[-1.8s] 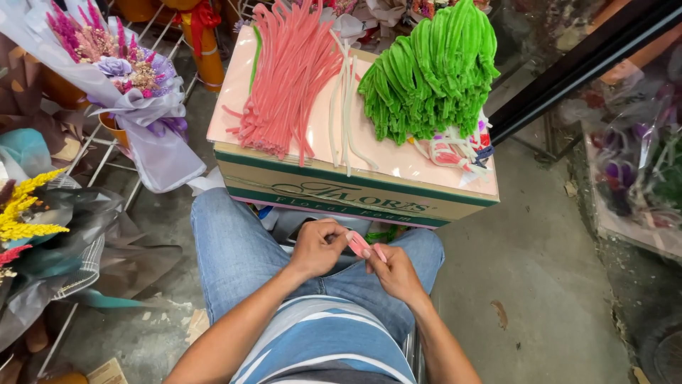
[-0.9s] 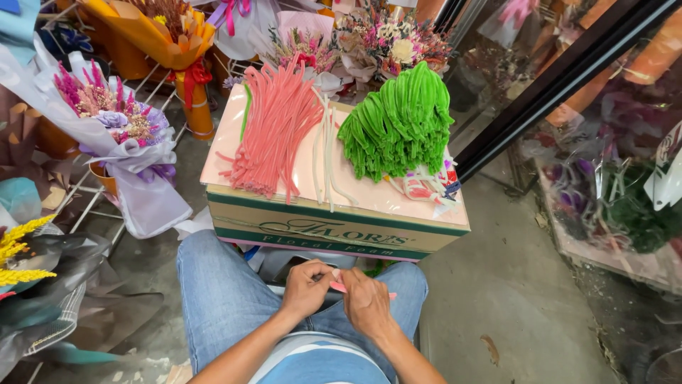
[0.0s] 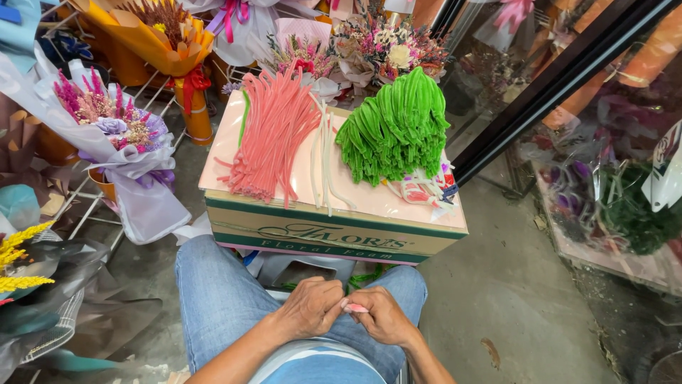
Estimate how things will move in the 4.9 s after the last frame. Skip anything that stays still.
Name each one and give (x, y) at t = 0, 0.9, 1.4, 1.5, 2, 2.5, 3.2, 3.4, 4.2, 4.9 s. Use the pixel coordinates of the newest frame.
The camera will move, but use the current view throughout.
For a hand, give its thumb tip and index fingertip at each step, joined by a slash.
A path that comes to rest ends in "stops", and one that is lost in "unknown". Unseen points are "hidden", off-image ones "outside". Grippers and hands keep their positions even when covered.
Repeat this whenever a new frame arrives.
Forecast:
folded pink pipe cleaner: (356, 308) (336, 288) (336, 282) (338, 297) (330, 294) (330, 303) (333, 301) (332, 299) (327, 288) (327, 288)
folded pink pipe cleaner: hidden (358, 301) (367, 295) (371, 289) (357, 296) (355, 301) (356, 301) (360, 290) (347, 290) (348, 297)
left hand: (348, 300)/(332, 307) (329, 272)/(329, 280) (342, 276)/(349, 273) (359, 296)/(357, 289) (345, 293)/(344, 302) (348, 312)/(350, 312) (358, 306)/(360, 305) (347, 303)/(350, 302) (338, 291)/(334, 303) (349, 288)/(351, 290)
right hand: (350, 304)/(353, 317) (340, 299)/(338, 314) (374, 268)/(349, 255) (372, 269)/(344, 253) (358, 281)/(340, 274) (360, 281)/(339, 282) (359, 281)/(338, 275) (353, 285)/(344, 267) (354, 291)/(350, 291) (352, 278)/(346, 274)

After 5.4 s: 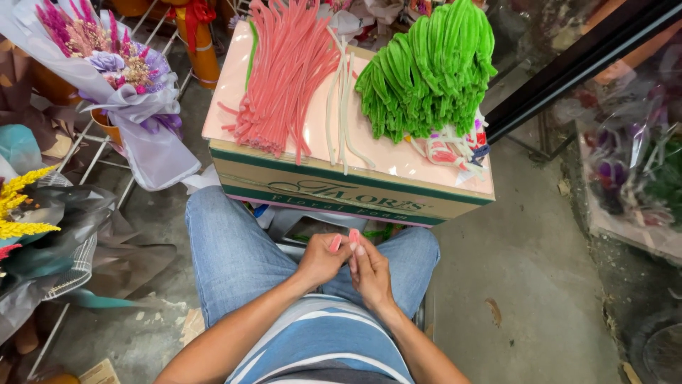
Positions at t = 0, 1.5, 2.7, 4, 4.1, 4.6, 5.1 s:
folded pink pipe cleaner: (335, 243) (343, 270) hidden hidden hidden (340, 265) (339, 250)
folded pink pipe cleaner: (354, 238) (356, 272) hidden hidden hidden hidden hidden
white pipe cleaner: (329, 99) (329, 99) (329, 99) (365, 41) (372, 63) (396, 239) (428, 251)
left hand: (363, 247)/(365, 249) (354, 264)/(341, 269) (346, 146)/(345, 145) (354, 100)/(343, 118) (352, 128)/(338, 147) (354, 274)/(332, 277) (359, 250)/(365, 250)
right hand: (361, 246)/(352, 230) (352, 267)/(344, 276) (343, 264)/(340, 254) (340, 273)/(335, 266) (348, 265)/(340, 262) (406, 228)/(389, 223) (430, 225)/(420, 221)

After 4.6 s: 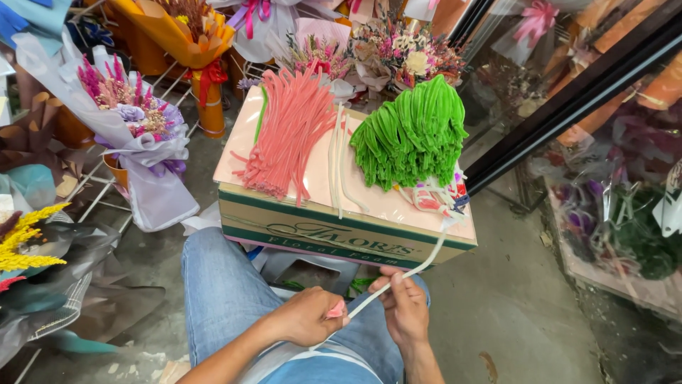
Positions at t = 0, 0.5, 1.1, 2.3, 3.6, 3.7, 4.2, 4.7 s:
folded pink pipe cleaner: (335, 310) (334, 296) (328, 293) (324, 291) (330, 299) (330, 302) (337, 310) (335, 307)
folded pink pipe cleaner: hidden hidden (348, 287) (353, 287) (349, 301) (350, 304) (346, 311) (343, 308)
white pipe cleaner: (388, 286) (419, 297) (372, 316) (346, 313) (353, 289) (353, 290) (351, 297) (350, 297)
left hand: (348, 320)/(326, 323) (353, 295)/(358, 296) (354, 296)/(351, 292) (354, 288)/(353, 303) (351, 298)/(349, 315) (349, 300)/(357, 307) (337, 312)/(338, 322) (337, 312)/(333, 322)
right hand: (398, 275)/(382, 270) (420, 272)/(411, 268) (350, 301)/(354, 297) (333, 315)/(327, 321) (361, 294)/(358, 296) (362, 295)/(358, 295) (351, 300)/(347, 297) (354, 301)/(348, 295)

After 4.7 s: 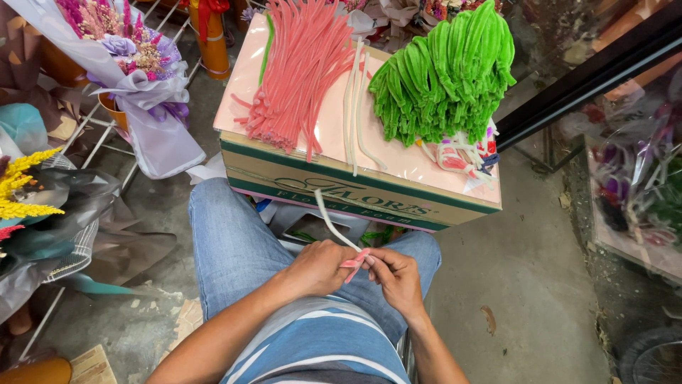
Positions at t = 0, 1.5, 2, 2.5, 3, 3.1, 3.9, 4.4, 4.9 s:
folded pink pipe cleaner: (350, 263) (363, 240) (357, 244) (360, 247) (363, 244) (364, 243) (360, 246) (364, 253) (355, 237)
folded pink pipe cleaner: (357, 265) (348, 272) (348, 275) (348, 283) (347, 277) (347, 278) (347, 280) (357, 283) (361, 275)
white pipe cleaner: (365, 254) (362, 263) (361, 265) (362, 272) (362, 264) (362, 264) (361, 269) (365, 276) (376, 262)
left hand: (352, 268)/(346, 278) (359, 245)/(357, 241) (357, 246)/(362, 252) (349, 234)/(359, 239) (360, 242)/(360, 243) (360, 241)/(361, 244) (361, 246)/(361, 247) (363, 243)/(364, 257) (342, 227)/(344, 230)
right hand: (368, 258)/(362, 251) (361, 267)/(357, 263) (360, 269)/(355, 265) (360, 275)/(357, 273) (360, 268)/(357, 267) (361, 268)/(357, 267) (358, 271)/(355, 271) (363, 276)/(355, 280) (378, 265)/(372, 265)

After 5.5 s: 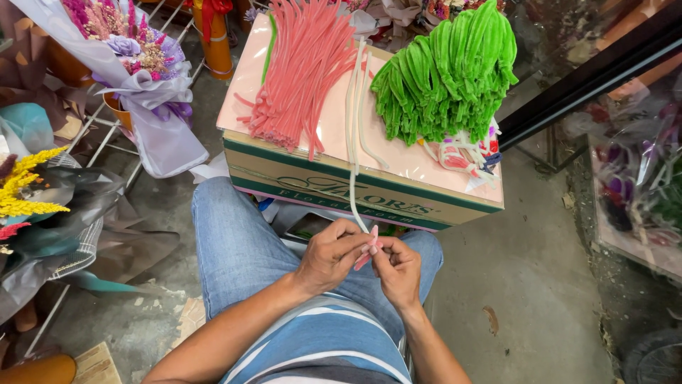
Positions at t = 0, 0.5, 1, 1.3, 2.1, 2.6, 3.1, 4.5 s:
folded pink pipe cleaner: (372, 240) (357, 261) (355, 267) (361, 257) (341, 258) hidden hidden hidden
folded pink pipe cleaner: (362, 260) (367, 264) (364, 264) (363, 270) (349, 254) (353, 250) (330, 232) (360, 270)
white pipe cleaner: (369, 235) (367, 240) (366, 245) (365, 248) (362, 249) (361, 268) (353, 236) (369, 276)
left hand: (368, 243)/(376, 239) (367, 242)/(366, 245) (367, 252)/(367, 255) (366, 254)/(367, 257) (351, 234)/(348, 244) (360, 248)/(351, 263) (343, 227)/(343, 240) (367, 270)/(348, 282)
right hand: (373, 246)/(368, 241) (373, 253)/(370, 247) (369, 255)/(372, 246) (370, 256)/(367, 250) (375, 268)/(376, 249) (420, 239)/(416, 234) (429, 250)/(415, 239) (381, 232)/(379, 219)

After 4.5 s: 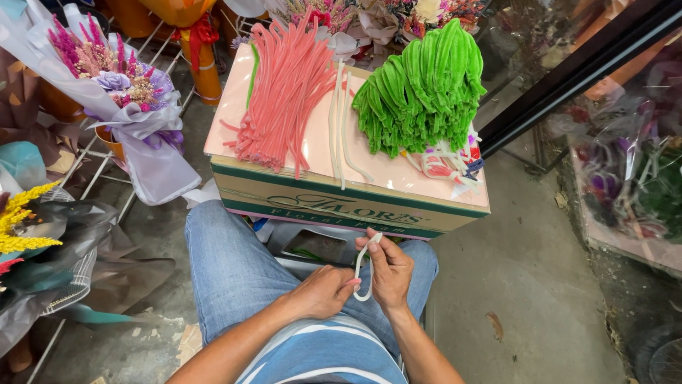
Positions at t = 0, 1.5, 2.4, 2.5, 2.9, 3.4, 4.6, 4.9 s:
folded pink pipe cleaner: (354, 283) (360, 264) (382, 258) (376, 263) (371, 261) hidden (379, 270) (377, 273)
white pipe cleaner: (362, 288) (396, 234) (426, 236) (424, 238) (417, 241) (422, 247) (428, 250) (427, 254)
left hand: (360, 282)/(342, 296) (372, 267)/(362, 263) (381, 263)/(385, 270) (376, 264)/(376, 268) (380, 272)/(381, 250) (375, 265)/(366, 266) (379, 272)/(383, 265) (377, 271)/(377, 269)
right hand: (371, 244)/(369, 231) (369, 242)/(362, 241) (402, 242)/(389, 246) (395, 245)/(382, 249) (389, 246)/(376, 244) (393, 252)/(378, 250) (398, 252)/(385, 252) (400, 255)/(386, 256)

